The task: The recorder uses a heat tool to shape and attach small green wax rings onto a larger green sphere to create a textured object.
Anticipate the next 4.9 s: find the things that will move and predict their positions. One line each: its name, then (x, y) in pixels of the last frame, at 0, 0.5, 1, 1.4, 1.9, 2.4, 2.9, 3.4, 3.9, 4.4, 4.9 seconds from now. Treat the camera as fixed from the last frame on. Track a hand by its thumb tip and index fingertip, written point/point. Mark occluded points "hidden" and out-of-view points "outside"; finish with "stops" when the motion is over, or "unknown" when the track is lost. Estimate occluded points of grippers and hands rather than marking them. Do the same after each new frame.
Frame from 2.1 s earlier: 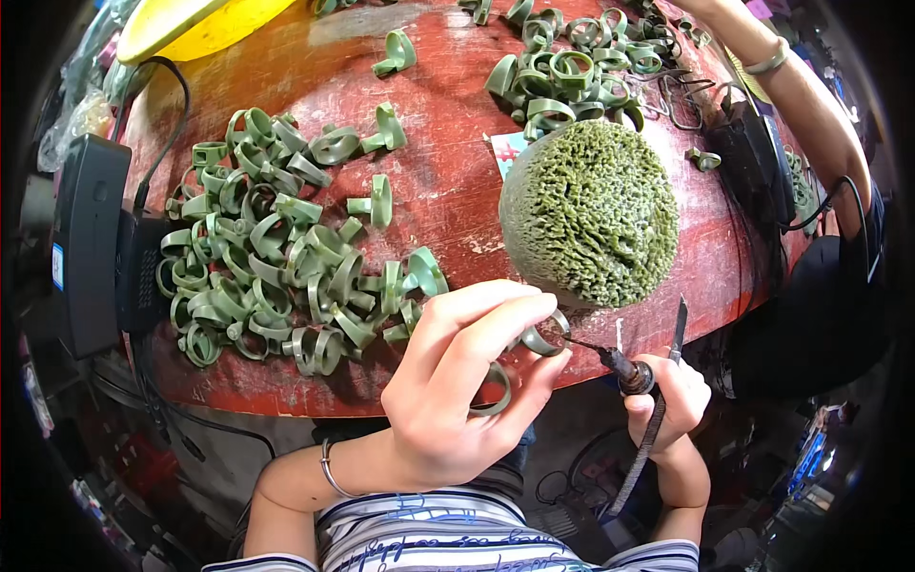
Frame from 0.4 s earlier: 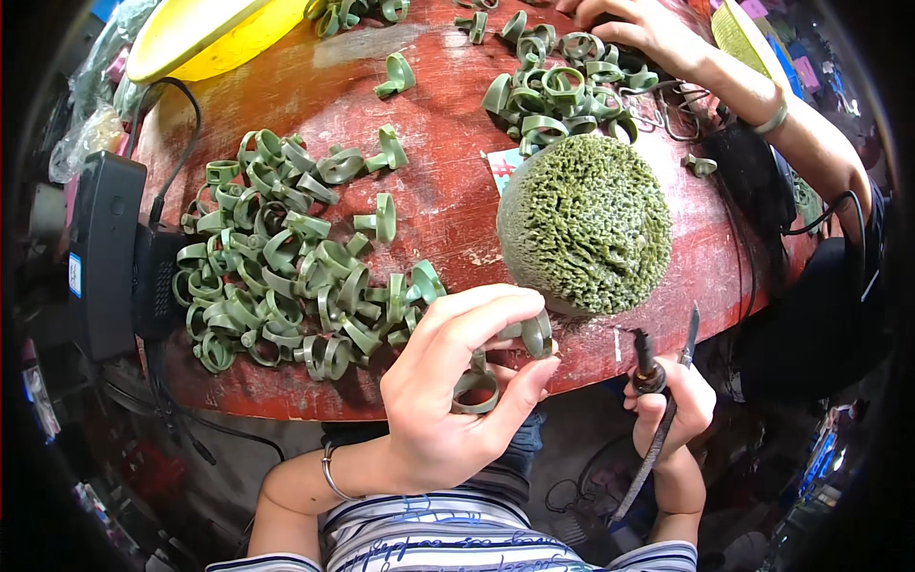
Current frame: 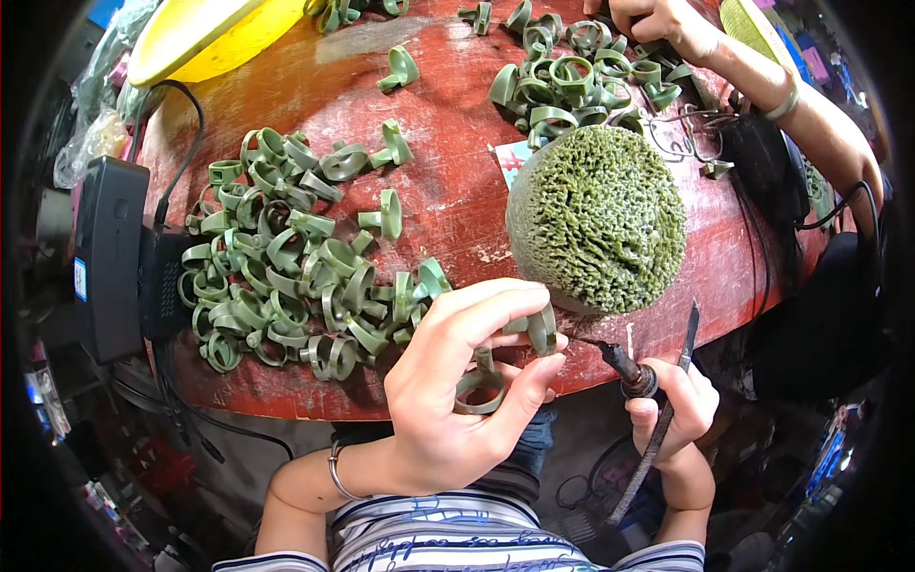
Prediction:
black heat pen: (628, 370) (623, 369) (622, 371) (627, 373) (629, 373) (627, 373) (630, 371) (633, 372) (632, 370) (665, 352) (660, 339)
right hand: (606, 405)/(639, 362) (601, 404)/(637, 362) (602, 406)/(637, 365) (604, 406)/(637, 363) (605, 407)/(638, 363) (607, 407)/(639, 365) (610, 405)/(638, 365) (615, 406)/(643, 365) (613, 406)/(638, 365) (649, 382)/(653, 361) (641, 367)/(655, 361)

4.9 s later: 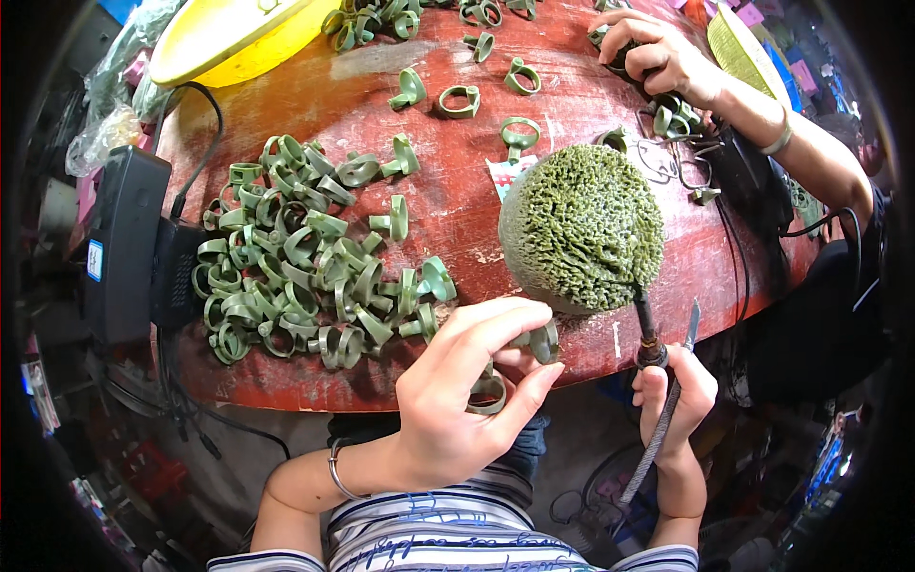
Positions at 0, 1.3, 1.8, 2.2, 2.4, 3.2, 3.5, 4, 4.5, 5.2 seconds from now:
black heat pen: (649, 340) (664, 315) (667, 313) (692, 348) (698, 328) (753, 436) (744, 474) (721, 512) (701, 507) (709, 505)
thin metal file: (668, 408) (677, 400) (681, 396) (699, 407) (701, 381) (687, 417) (684, 440) (667, 472) (642, 470) (656, 460)
green wax ring: (486, 392) hidden hidden hidden (452, 364) (453, 416) (457, 417) (452, 431) (438, 432) (447, 416)
green wax ring: (519, 136) (539, 128) (548, 124) (546, 286) (530, 364) (528, 397) (524, 412) (522, 421) (505, 424) (521, 412)
left hand: (544, 364)/(538, 308) (546, 119)/(530, 130) (554, 121)/(542, 127) (509, 311)/(502, 235) (508, 398)/(529, 303) (511, 429)/(539, 353) (518, 447)/(542, 368) (519, 455)/(517, 413) (506, 447)/(506, 400) (519, 463)/(533, 366)
right hand: (631, 367)/(645, 362) (669, 349)/(645, 350) (674, 346)/(644, 349) (689, 387)/(634, 387) (659, 352)/(643, 331) (661, 410)/(622, 392) (664, 449)/(623, 411) (638, 480)/(593, 444) (588, 458)/(571, 430) (630, 461)/(615, 417)

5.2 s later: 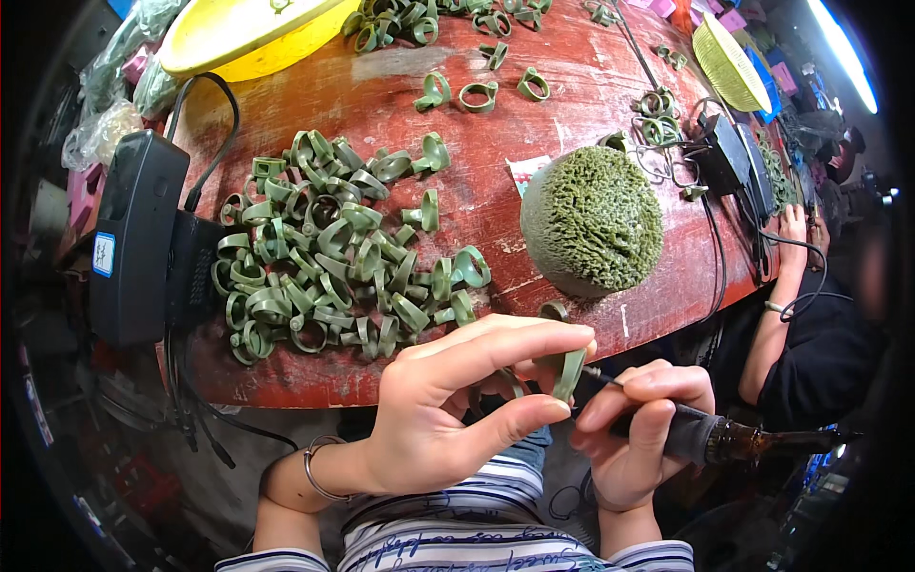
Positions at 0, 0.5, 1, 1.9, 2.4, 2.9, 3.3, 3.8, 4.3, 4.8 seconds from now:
black heat pen: (733, 440) (718, 466) (732, 437) (729, 371) (721, 378) (748, 416) (740, 437) (728, 446) (729, 414) (729, 399)
thin metal file: (682, 409) (691, 430) (703, 405) (686, 364) (700, 372) (718, 390) (712, 405) (702, 412) (700, 386) (696, 372)
green wax ring: (496, 390) (483, 407) (483, 397) hidden hidden (495, 393) (510, 407) (521, 425) (516, 417) (508, 414)
green wax ring: (569, 375) (555, 381) (559, 379) hidden hidden (537, 333) (542, 356) (552, 377) (530, 380) (518, 369)
green wax ring: (433, 90) (433, 90) (433, 90) (433, 90) (429, 87) (582, 369) (589, 387) (594, 394) (587, 384) (576, 370)
left hand: (570, 422)/(567, 339) (565, 409)/(580, 348) (560, 420)/(532, 323) (522, 246)/(494, 246) (447, 97)/(412, 81) (584, 415)/(581, 335) (591, 423)/(590, 352) (591, 412)/(599, 357) (580, 415)/(589, 343) (568, 397)/(585, 333)
right hand: (662, 411)/(640, 378) (651, 417)/(613, 404) (669, 394)/(633, 395) (677, 344)/(648, 336) (667, 354)/(642, 344) (701, 389)/(654, 367) (696, 409)/(654, 391) (667, 421)/(631, 402) (675, 383)/(645, 369) (669, 367)/(643, 356)

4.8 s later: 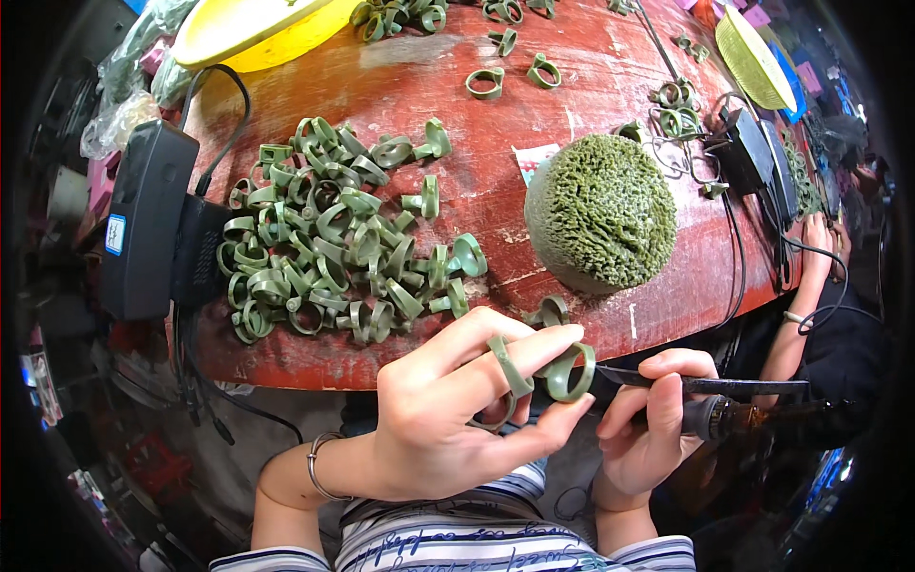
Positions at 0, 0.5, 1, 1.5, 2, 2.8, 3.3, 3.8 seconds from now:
black heat pen: (732, 418) (736, 385) (737, 392) (690, 417) (675, 434) (756, 462) (744, 482) (740, 466)
thin metal file: (701, 385) (709, 364) (710, 371) (700, 369) (712, 385) (707, 437) (700, 448) (701, 429)
green wax ring: (495, 412) hidden hidden hidden (484, 391) hidden hidden (466, 426)
green wax ring: (509, 366) (463, 43) (507, 45) (490, 398) (504, 338) (467, 395) (473, 429) (479, 378)
green wax ring: (569, 372) (494, 100) (512, 95) (522, 441) (525, 425) (528, 440) (534, 449) (523, 440)
green wax ring: (485, 83) (489, 76) (493, 69) (596, 356) (577, 366) (578, 394) (569, 417) (573, 402)
left hand: (561, 400)/(580, 334) (486, 98)/(505, 78) (502, 79)/(506, 76) (563, 397)/(577, 377) (571, 408)/(582, 331) (558, 422)/(586, 365) (553, 423)/(580, 386) (556, 423)/(576, 359)
right hand: (670, 377)/(646, 363) (671, 348)/(650, 345) (677, 358)/(653, 348) (597, 398)/(602, 351) (578, 406)/(584, 374) (694, 442)/(639, 419) (668, 449)/(642, 426) (654, 431)/(643, 401)

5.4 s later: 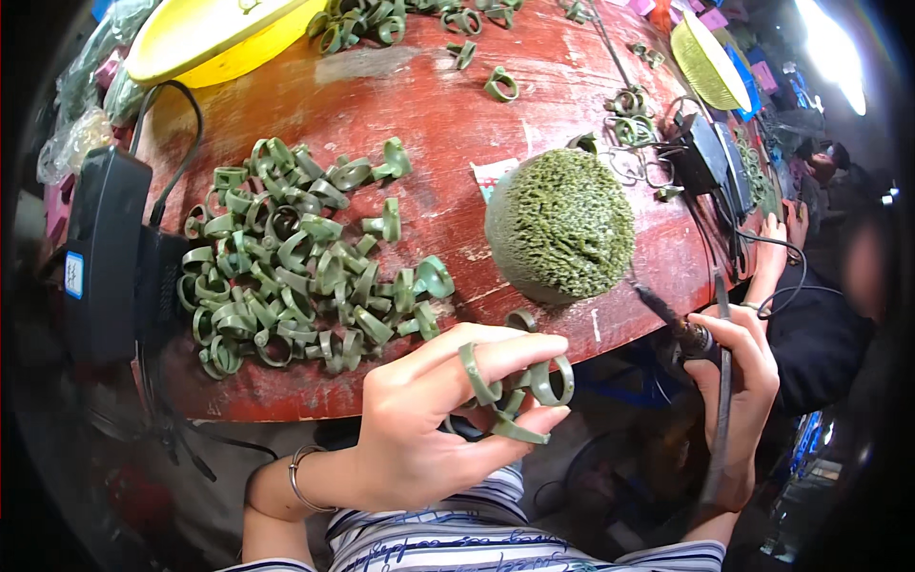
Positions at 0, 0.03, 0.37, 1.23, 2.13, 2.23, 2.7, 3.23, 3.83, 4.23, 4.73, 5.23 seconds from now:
black heat pen: (683, 330) (684, 329) (679, 307) (684, 308) (666, 379) (665, 379) (666, 378) (671, 379) (664, 385) (688, 368) (730, 231) (604, 109)
thin metal file: (723, 393) (725, 390) (721, 370) (727, 369) (726, 412) (725, 412) (726, 408) (732, 406) (725, 412) (736, 404) (745, 315) (624, 163)
green wax ring: (466, 425) (468, 422) (473, 413) (466, 396) (466, 396) (465, 396) (464, 396) (461, 396) (462, 398) (464, 391) (453, 394) hidden
green wax ring: (479, 373) (481, 372) (481, 362) (466, 345) (467, 351) (468, 352) (468, 351) (465, 351) (466, 353) (466, 347) (436, 346) (413, 330)
green wax ring: (520, 426) (522, 424) (519, 422) (508, 408) (509, 408) (508, 409) (507, 408) (504, 406) (505, 408) (506, 407) (479, 413) (447, 394)
green wax ring: (552, 379) (554, 378) (553, 375) (544, 356) (541, 353) (541, 353) (540, 353) (537, 351) (538, 353) (541, 354) (516, 359) (480, 338)
left hand: (554, 419)/(557, 349) (554, 419)/(558, 348) (556, 414)/(555, 343) (546, 397)/(538, 322) (540, 393)/(540, 320) (537, 392)/(541, 321) (537, 392)/(539, 320) (536, 391)/(535, 320) (535, 393)/(538, 320) (538, 393)/(542, 319) (515, 390)/(501, 359) (483, 376)/(500, 335)
right hand: (673, 371)/(698, 332) (678, 367)/(706, 329) (704, 336)/(724, 303) (709, 332)/(722, 303) (689, 385)/(707, 361) (689, 384)/(707, 361) (688, 383)/(706, 357) (691, 386)/(709, 359) (686, 391)/(701, 365) (697, 377)/(721, 348) (688, 255)/(697, 235) (599, 141)/(616, 144)

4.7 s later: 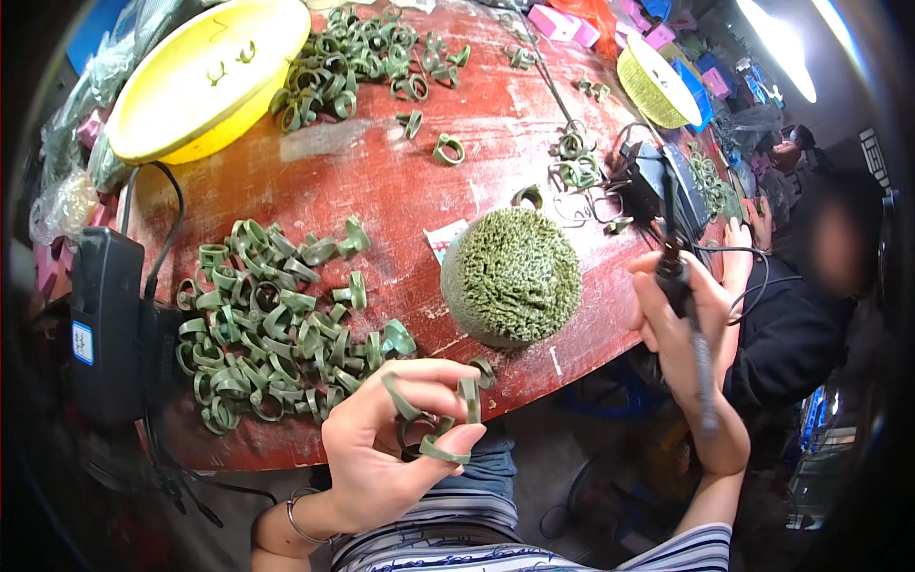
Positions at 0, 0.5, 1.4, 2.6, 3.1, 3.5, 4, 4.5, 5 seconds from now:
black heat pen: (671, 257) (545, 158) (620, 355) (618, 341) (627, 335) (622, 342) (618, 402) stops
thin metal file: (695, 332) (567, 207) (622, 434) (667, 398) (690, 382) (681, 383) (693, 430) stops
green wax ring: (482, 373) (482, 373) (533, 428) (487, 401) (489, 402) (490, 399) (497, 398) stops
green wax ring: (400, 396) (379, 385) (402, 387) (396, 385) (398, 386) (402, 388) (410, 394) stops
green wax ring: (443, 449) (413, 435) (433, 447) (436, 451) (434, 449) (438, 445) stops
green wax ring: (470, 402) (435, 387) (442, 390) (436, 375) (430, 378) (432, 376) (438, 378) stops
left hand: (473, 428)/(457, 403) (442, 418)/(452, 384) (485, 435)/(502, 384) (489, 438)/(478, 371) (489, 435)/(483, 371) stops
right hand: (631, 286)/(639, 266) (541, 190)/(559, 189) (537, 425)/(527, 405) (639, 375)/(644, 318) (669, 370)/(660, 315) (663, 370)/(653, 320) (660, 421)/(633, 373) stops

